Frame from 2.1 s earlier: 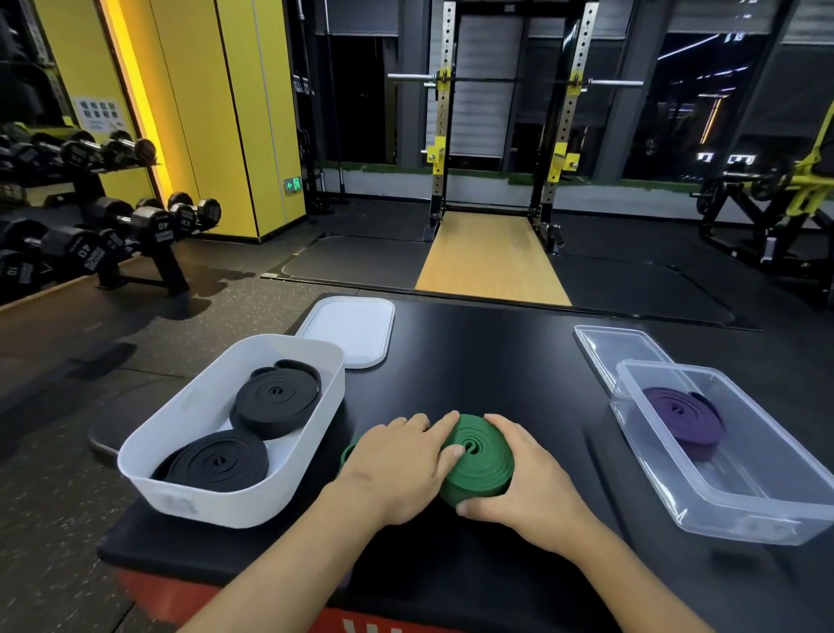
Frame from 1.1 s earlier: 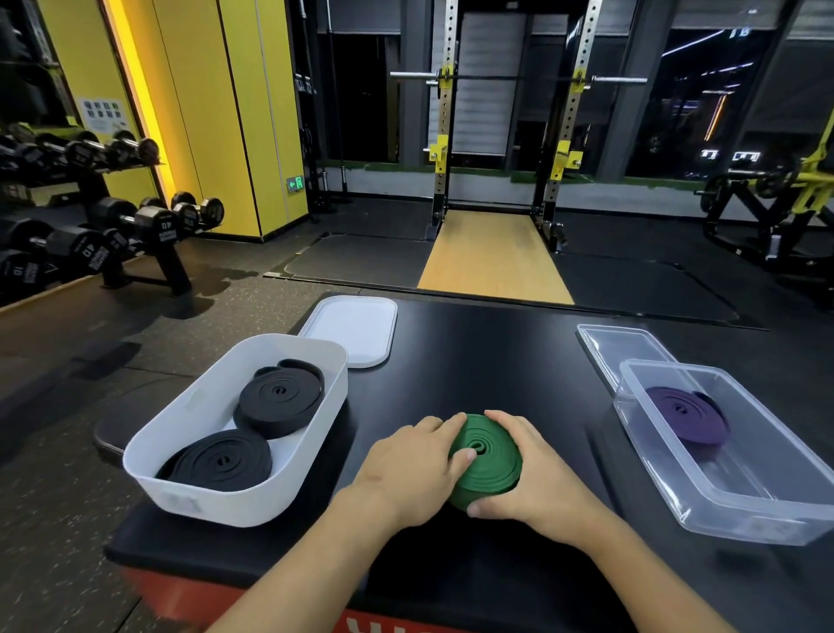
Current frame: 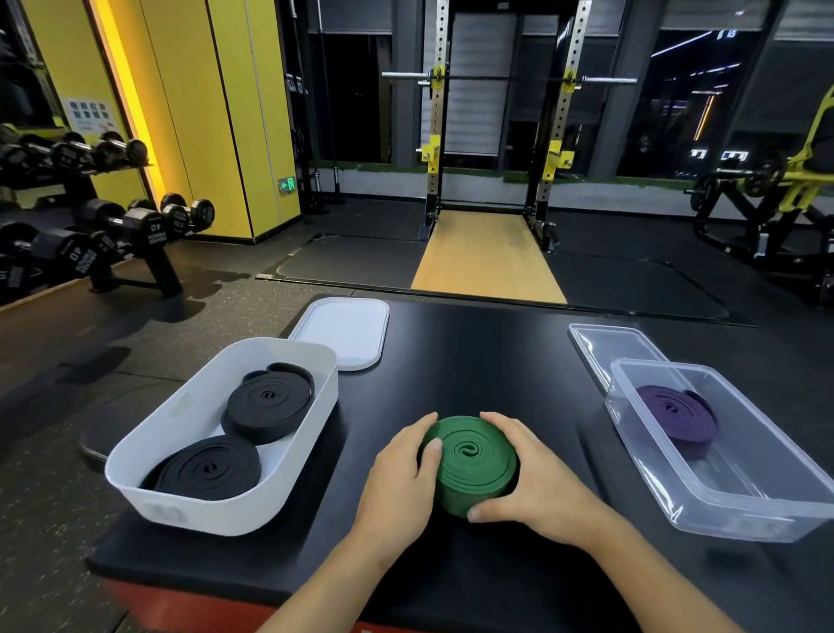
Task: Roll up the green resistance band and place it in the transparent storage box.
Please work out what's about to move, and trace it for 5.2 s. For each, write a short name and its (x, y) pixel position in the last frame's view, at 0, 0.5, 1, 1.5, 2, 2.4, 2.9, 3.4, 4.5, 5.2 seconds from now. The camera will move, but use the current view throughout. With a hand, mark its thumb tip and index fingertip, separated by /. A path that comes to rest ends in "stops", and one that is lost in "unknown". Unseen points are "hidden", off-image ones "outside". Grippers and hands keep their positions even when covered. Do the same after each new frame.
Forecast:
green resistance band: (470, 461) (465, 458) (464, 458) (468, 464) (474, 464) (467, 457) (462, 453) (456, 451) (471, 450) (475, 462)
left hand: (433, 436)/(433, 408) (419, 443)/(417, 418) (461, 459)/(409, 415) (464, 470)/(412, 422) (488, 476)/(426, 420) (481, 467)/(419, 422) (437, 451)/(426, 442) (391, 410)/(427, 452) (446, 486)/(435, 464) (479, 510)/(481, 417)
right hand: (468, 520)/(477, 414) (442, 513)/(485, 420) (449, 513)/(485, 428) (465, 534)/(478, 429) (458, 525)/(490, 436) (459, 516)/(490, 412) (445, 495)/(507, 425) (403, 481)/(510, 420) (431, 493)/(487, 423) (468, 521)/(472, 423)

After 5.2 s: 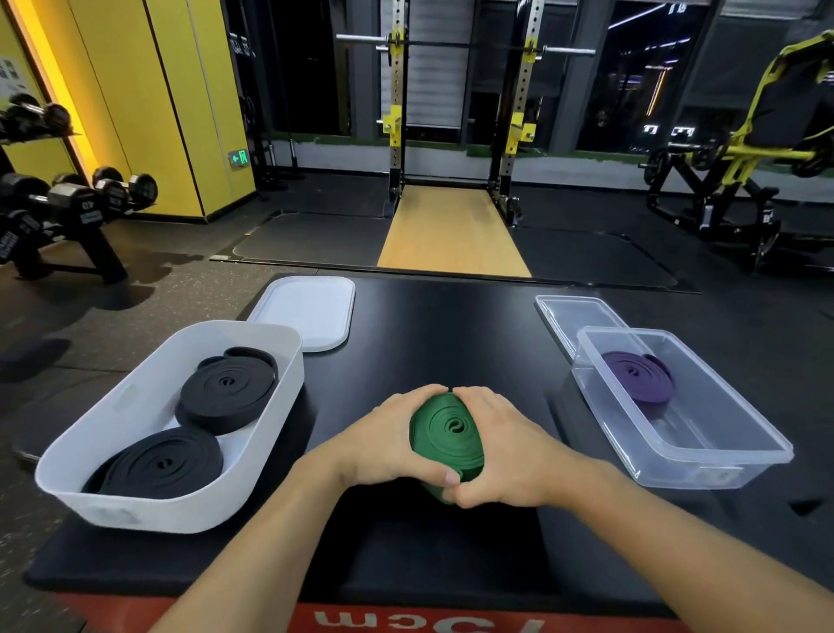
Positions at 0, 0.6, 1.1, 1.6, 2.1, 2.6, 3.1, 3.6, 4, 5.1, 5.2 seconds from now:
green resistance band: (448, 437) (442, 435) (438, 438) (471, 445) (629, 395) (701, 408) (680, 419) (689, 426) (665, 422) (647, 419) (647, 416)
transparent storage box: (674, 406) (674, 406) (674, 406) (674, 406) (674, 406) (690, 407) (688, 404) (697, 412) stops
left hand: (454, 484)/(453, 392) (448, 479)/(455, 398) (452, 483)/(447, 386) (487, 494)/(472, 390) (565, 369)/(579, 368) (651, 409)/(631, 429) (644, 414)/(619, 412) (649, 420)/(653, 402) (651, 425)/(648, 409) (646, 424)/(674, 441) (653, 423)/(678, 438)
right hand: (443, 497)/(445, 398) (432, 497)/(442, 399) (443, 510)/(433, 397) (475, 518)/(462, 402) (641, 464)/(607, 350) (709, 441)/(676, 379) (690, 442)/(658, 397) (696, 447)/(661, 405) (665, 453)/(658, 399) (648, 460)/(642, 399) (649, 461)/(641, 396)

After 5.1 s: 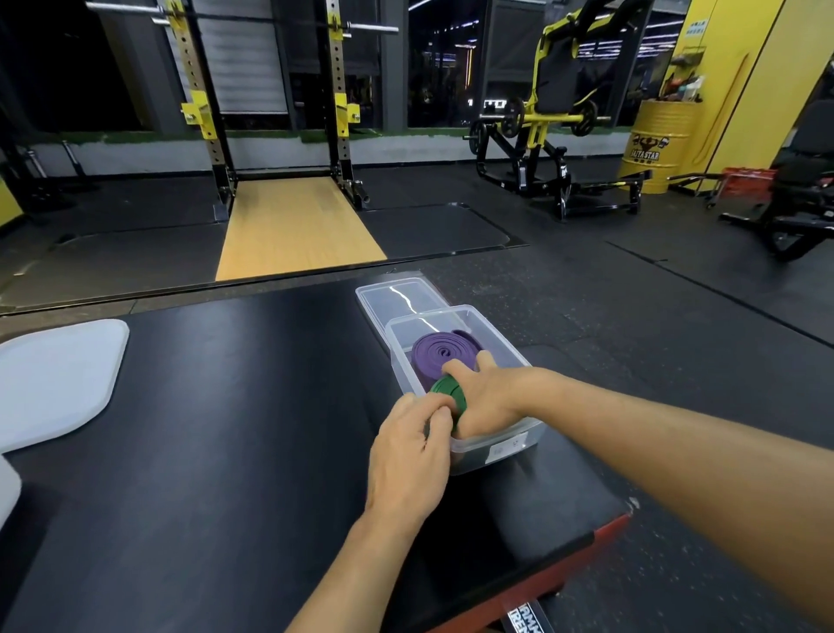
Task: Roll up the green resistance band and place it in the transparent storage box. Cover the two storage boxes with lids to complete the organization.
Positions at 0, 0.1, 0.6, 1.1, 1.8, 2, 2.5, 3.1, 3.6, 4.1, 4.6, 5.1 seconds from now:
green resistance band: (451, 397) (450, 394) (470, 402) (451, 405) (288, 441) (277, 443) (283, 446) stops
transparent storage box: (467, 389) (466, 387) (468, 389) (455, 391) (286, 423) (279, 424) (284, 419) (274, 417) (284, 422) (276, 429) (278, 430) (265, 439)
transparent lid: (405, 307) (405, 307) (405, 307) (405, 307) (405, 307) (405, 307) (405, 307) (414, 318) (413, 322) (404, 345) (339, 277) (295, 311)
left hand: (438, 410)/(461, 421) (443, 408)/(464, 416) (438, 409)/(461, 418) (425, 421)/(438, 431) (254, 468)/(256, 414) (238, 456)/(235, 393) (235, 410)/(237, 373) (231, 407)/(229, 371) (240, 409)/(235, 374) (236, 409)/(232, 373) (238, 409)/(232, 374) (232, 405)/(233, 375)
right hand: (450, 443)/(446, 377) (450, 444)/(445, 374) (481, 440)/(457, 386) (456, 433)/(445, 370) (282, 466)/(302, 390) (274, 464)/(308, 409) (350, 314)/(344, 326) (384, 349)/(391, 355) (400, 323)/(401, 319) (381, 382)/(386, 386) (363, 253)/(370, 272) (332, 295)/(336, 333)

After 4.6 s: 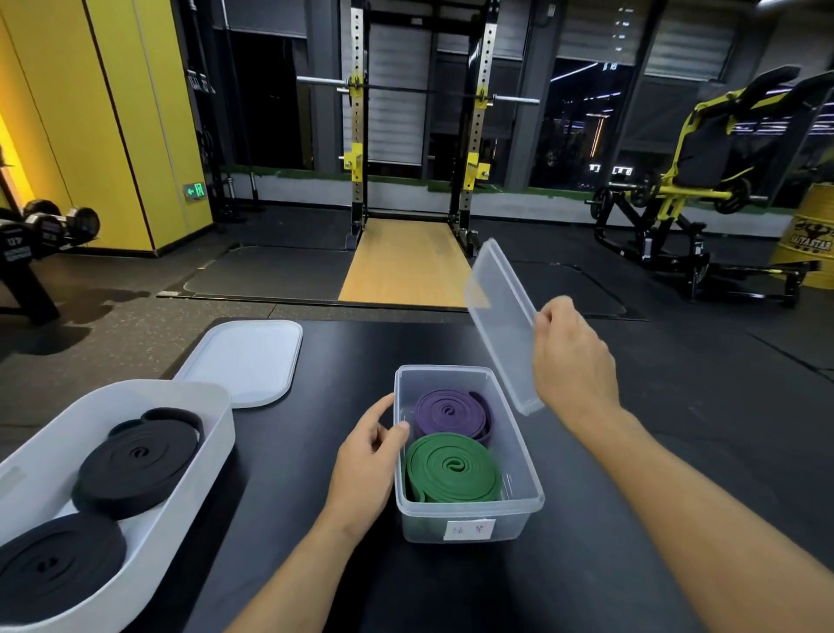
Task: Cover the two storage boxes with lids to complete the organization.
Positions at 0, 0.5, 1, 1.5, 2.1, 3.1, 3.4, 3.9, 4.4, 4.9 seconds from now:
transparent storage box: (464, 453) (462, 458) (460, 463) (460, 462) (461, 457) (465, 456) (463, 462) (464, 466) (474, 460) (483, 444)
transparent lid: (506, 326) (464, 349) (460, 432) (459, 432) (459, 433) (464, 435) (462, 436) (463, 439) (471, 430) (482, 424)
left hand: (405, 423)/(402, 392) (403, 419)/(409, 393) (410, 414)/(411, 389) (405, 425)/(420, 394) (398, 356)/(406, 376) (397, 371)/(409, 377) (402, 369)/(409, 390) (397, 416)/(404, 445) (422, 416)/(443, 427) (301, 403)/(314, 399)
right hand: (544, 311)/(546, 329) (509, 343)/(511, 378) (506, 408)/(533, 455) (532, 431)/(528, 450) (523, 421)/(519, 450) (493, 365)/(486, 389) (517, 403)/(510, 434) (514, 400)/(510, 434) (522, 397)/(526, 415) (323, 424)/(328, 417)

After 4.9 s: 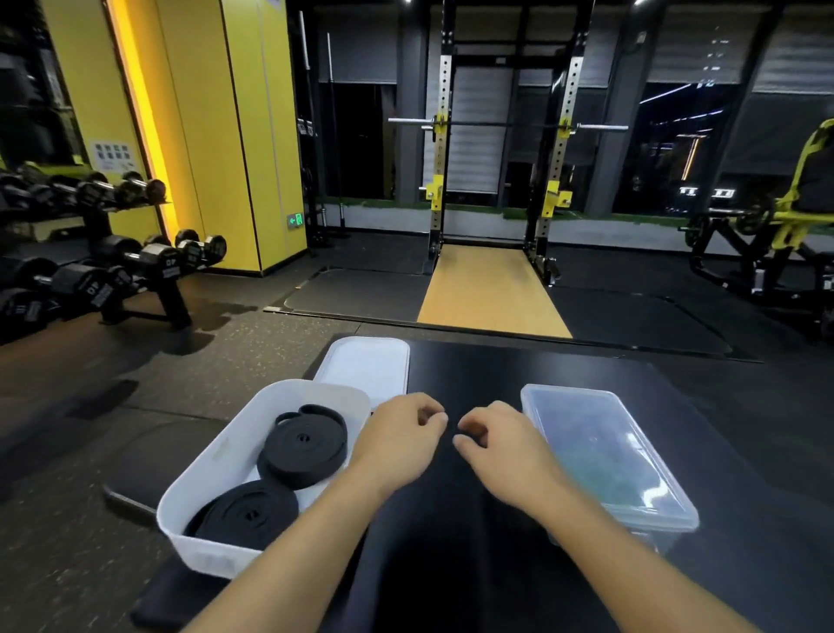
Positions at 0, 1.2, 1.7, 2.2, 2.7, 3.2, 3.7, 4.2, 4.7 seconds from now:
white storage box: (267, 476) (407, 471) (452, 466) (446, 465) (442, 466) (440, 461) (441, 477) (444, 473) (446, 473)
white lid: (364, 371) (364, 371) (364, 371) (364, 371) (357, 374) (322, 348) (427, 401) (451, 436) (450, 440)
left hand: (440, 410)/(448, 408) (324, 456)/(375, 443) (380, 451)/(424, 436) (393, 398)/(405, 379) (370, 408)/(371, 412) (290, 322)/(299, 327) (366, 403)/(379, 391) (370, 406)/(345, 452) (394, 417)/(416, 406)
right hand: (456, 431)/(457, 426) (462, 447)/(450, 449) (486, 437)/(486, 419) (501, 422)/(498, 445) (502, 419)/(492, 438) (503, 427)/(505, 449) (507, 419)/(498, 405) (513, 427)/(499, 407) (511, 419)/(497, 398)

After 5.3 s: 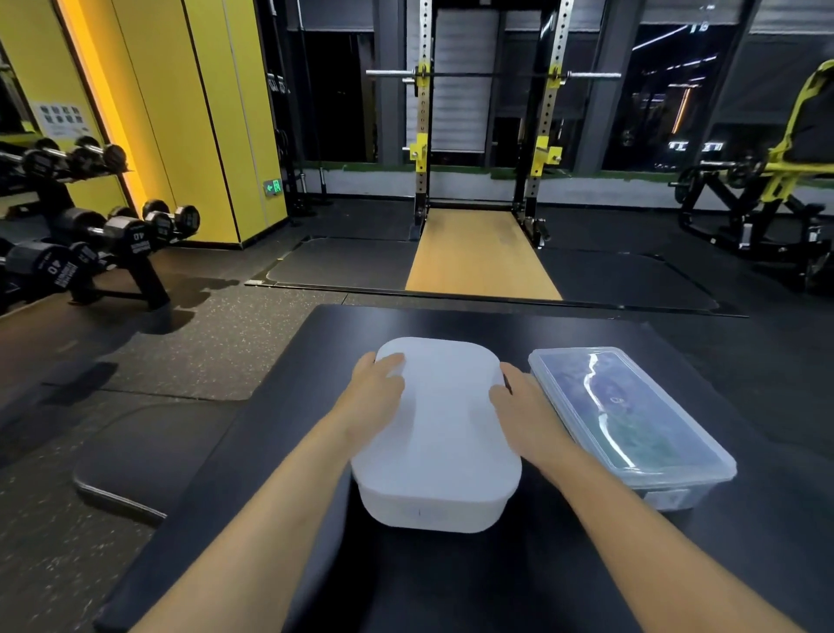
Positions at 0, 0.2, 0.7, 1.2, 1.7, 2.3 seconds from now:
left hand: (390, 378)/(408, 360) (409, 378)/(411, 371) (436, 378)/(428, 356) (416, 386)/(422, 390) (469, 423)/(436, 377) (462, 407)/(445, 379)
right hand: (500, 392)/(485, 391) (479, 385)/(477, 367) (448, 366)/(456, 341) (452, 415)/(469, 380) (575, 404)/(579, 396) (559, 404)/(568, 387)

